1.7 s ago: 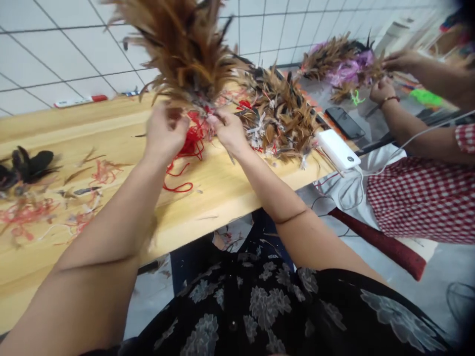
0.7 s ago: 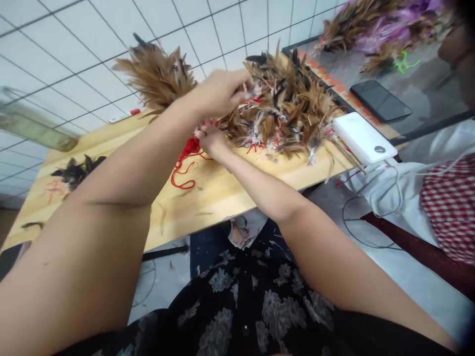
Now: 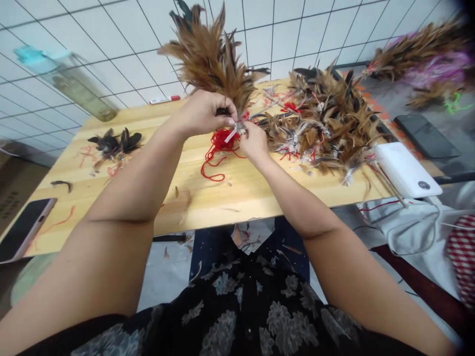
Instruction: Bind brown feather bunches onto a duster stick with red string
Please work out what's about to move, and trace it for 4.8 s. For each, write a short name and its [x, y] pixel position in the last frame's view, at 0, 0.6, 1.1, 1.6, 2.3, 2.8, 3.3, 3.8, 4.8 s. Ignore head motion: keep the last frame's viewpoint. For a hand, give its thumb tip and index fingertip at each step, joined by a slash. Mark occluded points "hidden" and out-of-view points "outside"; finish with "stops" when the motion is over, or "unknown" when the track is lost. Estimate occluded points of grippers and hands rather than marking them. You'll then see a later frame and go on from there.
brown feather duster: [212, 64] [206, 62] [196, 54] [189, 45] [205, 22] [224, 31] [185, 132] [198, 38] [189, 15]
red string bundle: [221, 144] [221, 144] [221, 144] [221, 144] [233, 139] [229, 137] [214, 151] [223, 141] [223, 142]
small brown feather bunch: [229, 112] [225, 110] [222, 107] [218, 102] hidden hidden hidden hidden hidden
left hand: [232, 126]/[235, 122] [224, 121]/[225, 120] [223, 119]/[222, 120] [228, 116]/[218, 85] [243, 138]/[242, 124] [221, 128]/[222, 133] [183, 79]/[189, 75] [210, 105]/[205, 115] [220, 127]/[212, 126]
right hand: [241, 131]/[234, 130] [238, 128]/[237, 121] [229, 132]/[235, 122] [234, 128]/[240, 129] [243, 118]/[242, 124] [260, 112]/[260, 108] [233, 129]/[236, 137] [256, 103]/[248, 108] [244, 103]/[242, 120]

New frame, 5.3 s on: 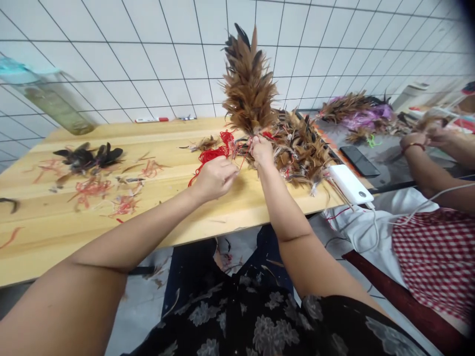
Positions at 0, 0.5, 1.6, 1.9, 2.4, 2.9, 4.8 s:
brown feather duster: [212, 73] [226, 77] [187, 128] [183, 142] [181, 164] [246, 82] [180, 99]
red string bundle: [214, 155] [219, 160] [220, 163] [216, 165] [210, 153] [220, 155] [208, 162]
left hand: [236, 172]/[234, 180] [231, 148]/[229, 145] [221, 131]/[222, 151] [220, 136]/[216, 150] [191, 99]/[185, 116] [219, 160]/[214, 168] [216, 138]/[211, 142]

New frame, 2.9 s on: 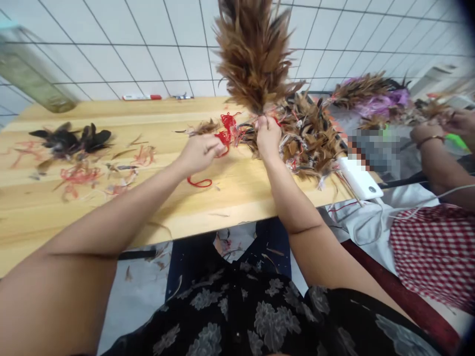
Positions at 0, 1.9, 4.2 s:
brown feather duster: [255, 51] [174, 70] [220, 63]
red string bundle: [221, 142] [206, 150] [215, 155]
left hand: [221, 148]/[216, 157] [218, 122]/[211, 127] [240, 129]/[231, 137]
right hand: [258, 113]/[248, 123] [220, 144]/[222, 138] [229, 132]/[235, 134]

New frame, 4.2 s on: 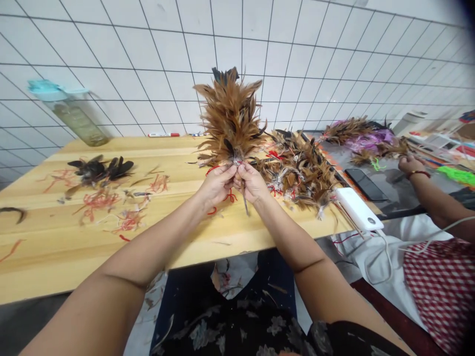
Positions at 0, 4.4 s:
brown feather duster: [231, 119] [216, 118]
red string bundle: [221, 186] [211, 197]
left hand: [244, 165]/[236, 171] [236, 170]/[231, 172]

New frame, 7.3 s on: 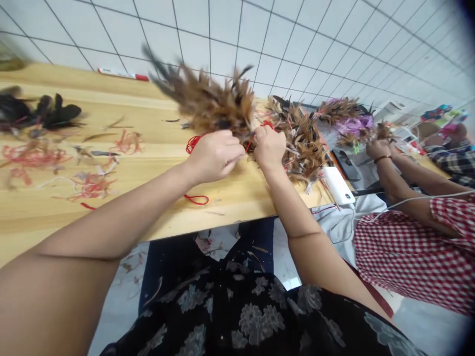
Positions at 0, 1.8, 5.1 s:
brown feather duster: [212, 101] hidden [224, 69]
red string bundle: [194, 148] [181, 165] [179, 173]
left hand: [242, 159]/[233, 163] [232, 144]/[234, 149] [241, 134]/[227, 138]

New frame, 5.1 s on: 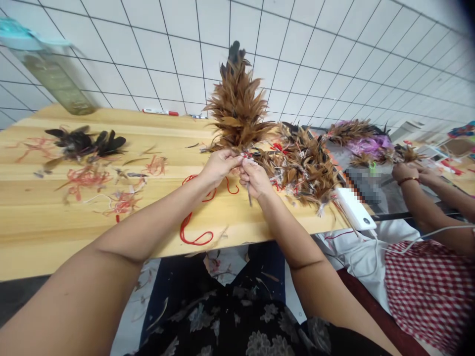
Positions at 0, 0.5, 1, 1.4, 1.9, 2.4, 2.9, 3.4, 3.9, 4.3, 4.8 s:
brown feather duster: [237, 107] [243, 106] [229, 108] [199, 133] [220, 128] [255, 109] [231, 113] [217, 124] [212, 120] [216, 116] [236, 107]
red string bundle: [194, 193] [200, 185] [205, 188] stops
small brown feather bunch: hidden hidden hidden hidden [271, 171] [221, 127] [245, 154] [240, 157] [237, 156] [239, 150] [247, 145]
right hand: [235, 154]/[243, 165] [240, 152]/[244, 160] [243, 156]/[239, 153] [227, 160]/[220, 162] [229, 160]/[223, 160] [254, 151]/[246, 155] [249, 164]/[249, 162] [250, 167]/[245, 163] [238, 164]/[243, 160] [244, 161]/[241, 161] [260, 158]/[255, 158]

